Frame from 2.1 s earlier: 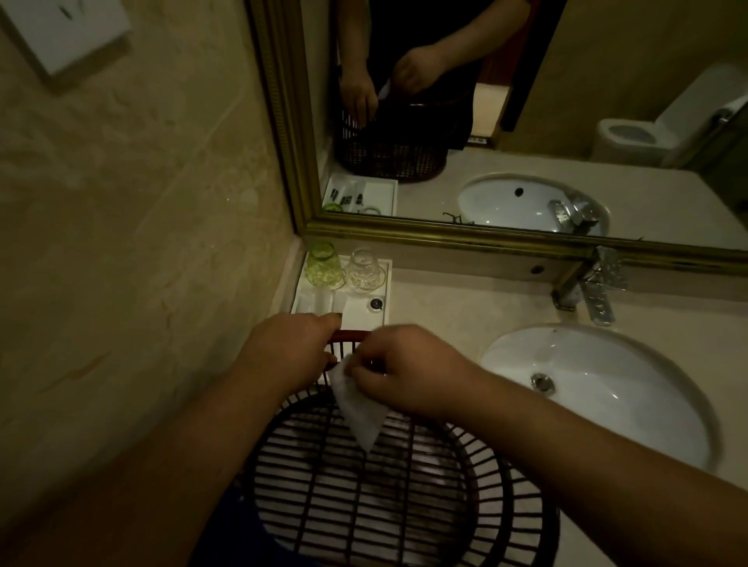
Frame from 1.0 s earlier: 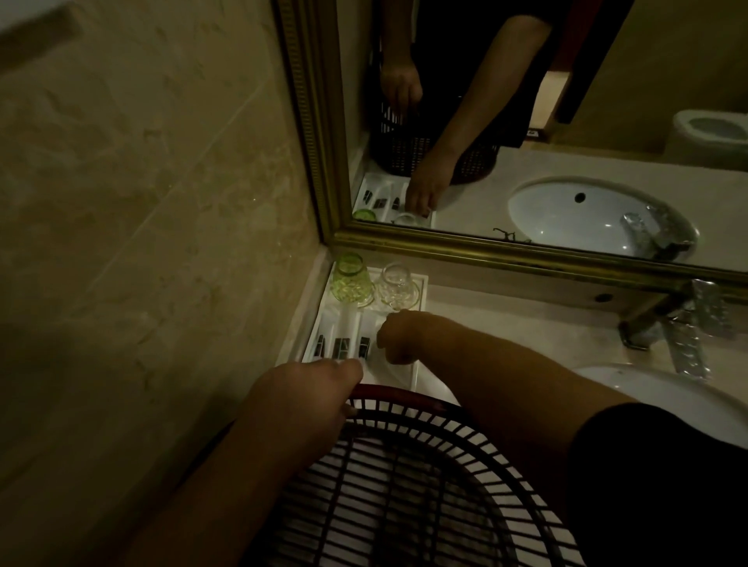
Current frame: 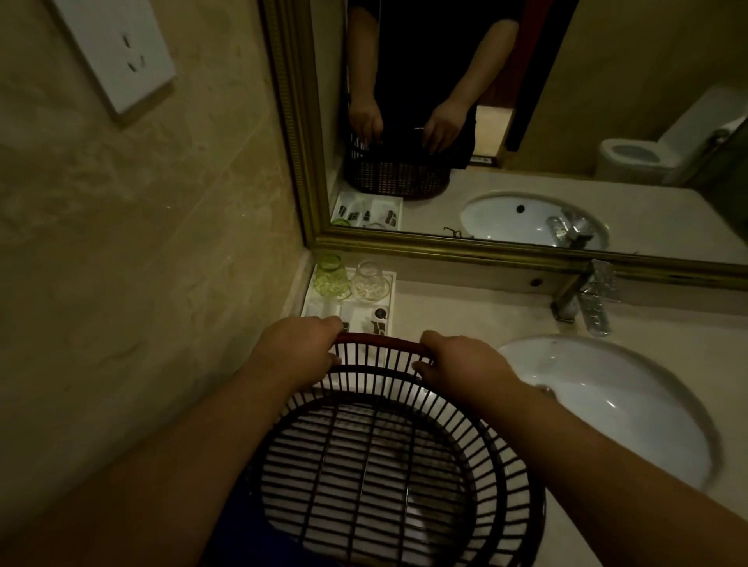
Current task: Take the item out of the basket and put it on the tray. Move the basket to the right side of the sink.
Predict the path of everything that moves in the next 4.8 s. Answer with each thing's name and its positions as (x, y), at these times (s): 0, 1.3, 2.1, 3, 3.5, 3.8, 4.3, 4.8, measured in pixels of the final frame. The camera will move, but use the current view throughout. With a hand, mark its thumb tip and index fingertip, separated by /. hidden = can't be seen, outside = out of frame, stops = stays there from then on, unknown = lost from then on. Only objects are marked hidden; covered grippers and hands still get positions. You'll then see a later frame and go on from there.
dark red plastic basket: (380, 456) (375, 460) (381, 480) (387, 480) (408, 480) (525, 467) (734, 457) outside
left hand: (340, 353)/(333, 329) (340, 353)/(332, 334) (279, 396)/(254, 382) (254, 401)/(253, 398) (271, 400)/(263, 397) (372, 384)/(372, 380) (562, 361)/(571, 363) (686, 323)/(680, 307)
right hand: (410, 363)/(425, 358) (420, 360)/(431, 355) (423, 368)/(430, 356) (520, 427)/(515, 430) (542, 423)/(541, 430) (672, 413)/(668, 419) outside outside

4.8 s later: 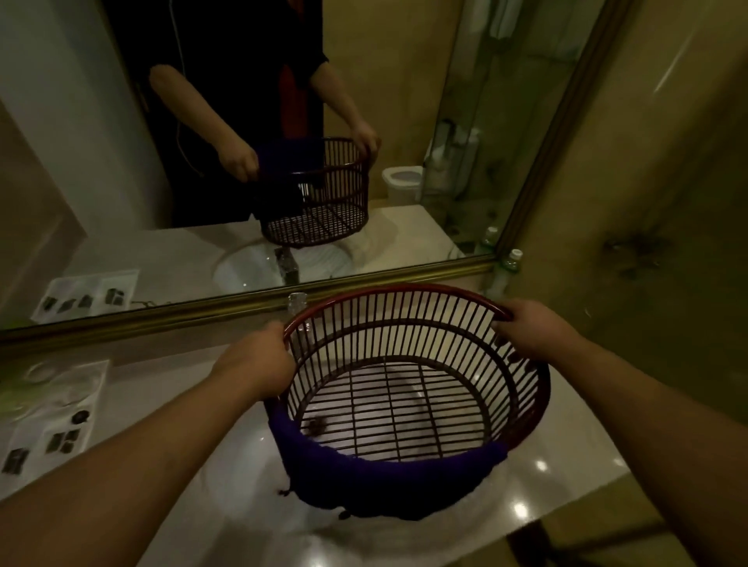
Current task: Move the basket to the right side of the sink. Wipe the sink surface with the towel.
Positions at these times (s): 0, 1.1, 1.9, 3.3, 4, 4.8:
dark red plastic basket: (406, 392) (434, 350) (435, 349) (433, 333) (444, 322) (464, 318)
purple towel: (380, 485) (380, 485) (380, 485) (380, 485) (380, 485) (488, 332)
left hand: (279, 351)/(281, 337) (407, 276)/(402, 277) (408, 276)/(403, 273) (431, 292)/(423, 295) (446, 300)/(432, 308) (432, 308)/(433, 296)
right hand: (495, 324)/(489, 322) (525, 258)/(525, 259) (521, 259)/(520, 260) (543, 277)/(557, 272) (542, 309)/(558, 301) (546, 321)/(539, 309)

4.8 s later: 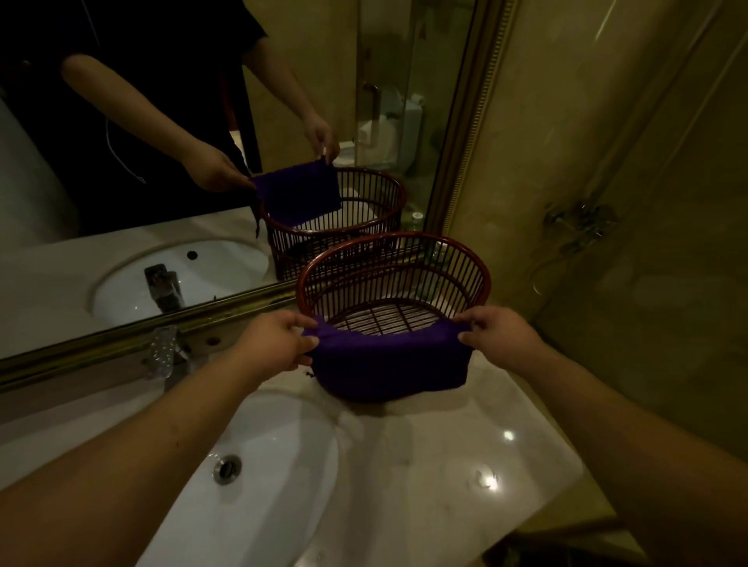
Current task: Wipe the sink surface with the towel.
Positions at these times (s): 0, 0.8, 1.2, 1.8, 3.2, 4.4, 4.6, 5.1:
purple towel: (389, 360) (201, 350) (0, 419) outside (12, 502) outside outside outside
left hand: (315, 340)/(316, 322) (55, 329)/(44, 339) outside outside outside outside outside outside
right hand: (460, 336)/(451, 321) (316, 285)/(309, 289) (135, 316)/(128, 320) outside outside outside outside outside

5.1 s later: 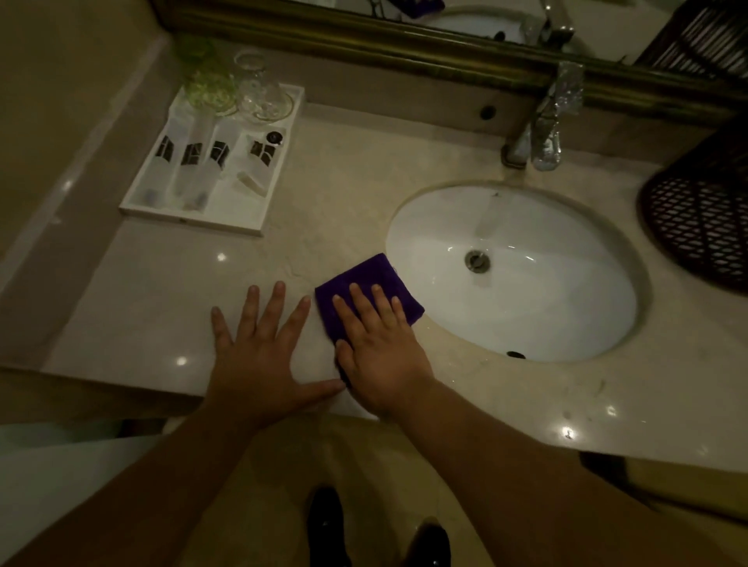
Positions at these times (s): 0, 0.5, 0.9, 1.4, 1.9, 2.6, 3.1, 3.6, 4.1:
purple towel: (367, 299) (412, 332) (437, 347) (485, 364) (538, 378) (615, 380) (648, 379) (690, 375) (742, 389)
left hand: (339, 379)/(301, 298) (383, 406)/(354, 320) (382, 405)/(352, 321) (435, 426)/(411, 337) (481, 431)/(453, 344) (555, 434)/(525, 350) (614, 439)/(585, 343) (643, 437)/(603, 348) (724, 444)/(690, 354)
right hand: (340, 337)/(341, 294) (386, 373)/(387, 326) (412, 387)/(412, 340) (461, 401)/(462, 354) (513, 413)/(512, 364) (589, 414)/(592, 369) (621, 413)/(623, 368) (660, 405)/(663, 363) (706, 412)/(717, 372)

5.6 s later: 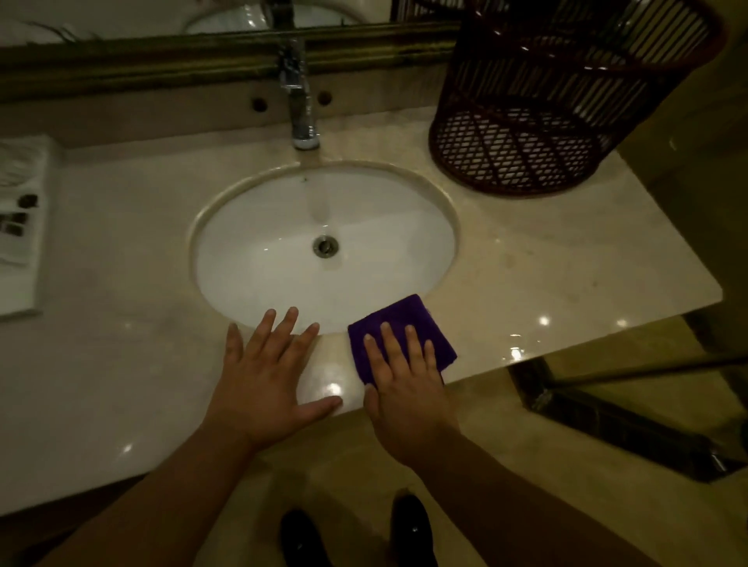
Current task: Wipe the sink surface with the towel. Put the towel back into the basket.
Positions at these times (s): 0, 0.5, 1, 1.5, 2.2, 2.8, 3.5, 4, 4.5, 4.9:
purple towel: (401, 339) (343, 341) (432, 325) (522, 295) (553, 269) (550, 264) (551, 261) (524, 226) (507, 220) (477, 206)
left hand: (337, 397)/(314, 325) (292, 402)/(267, 335) (412, 380)/(384, 314) (502, 343)/(473, 279) (510, 330)/(481, 272) (507, 333)/(479, 273) (508, 330)/(476, 277) (488, 254)/(478, 219) (501, 228)/(493, 209) (410, 143)/(407, 135)
right hand: (369, 383)/(376, 336) (317, 387)/(317, 338) (415, 370)/(408, 326) (508, 335)/(501, 295) (540, 305)/(531, 268) (528, 298)/(528, 260) (538, 271)/(530, 251) (565, 209)/(544, 205) (524, 176)/(487, 193) (535, 208)/(531, 199)

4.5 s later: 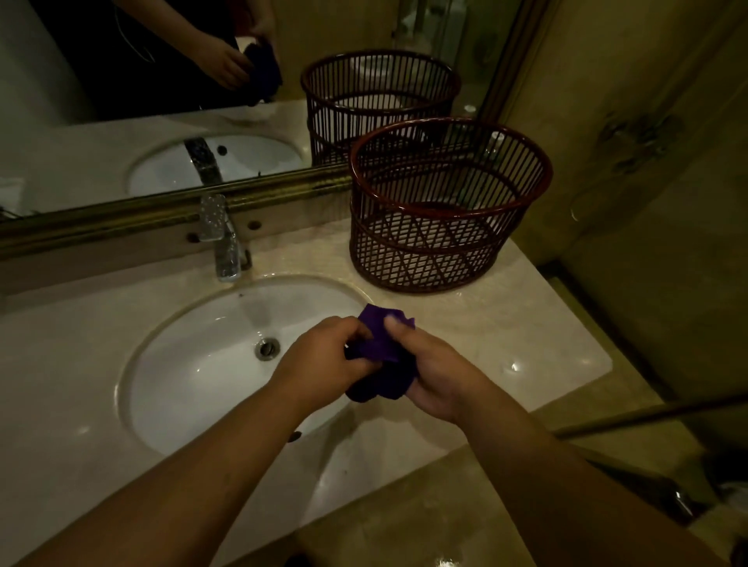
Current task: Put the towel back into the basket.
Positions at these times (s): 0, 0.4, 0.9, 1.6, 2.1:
purple towel: (381, 353) (361, 338) (357, 332) (362, 327) (420, 270)
left hand: (378, 358)/(370, 342) (297, 294)/(295, 287) (316, 321)/(310, 320) (282, 299)/(287, 297) (334, 230)/(330, 231)
right hand: (383, 323)/(367, 327) (411, 333)/(409, 324) (408, 301)/(406, 295) (447, 315)/(445, 314) (517, 259)/(514, 263)

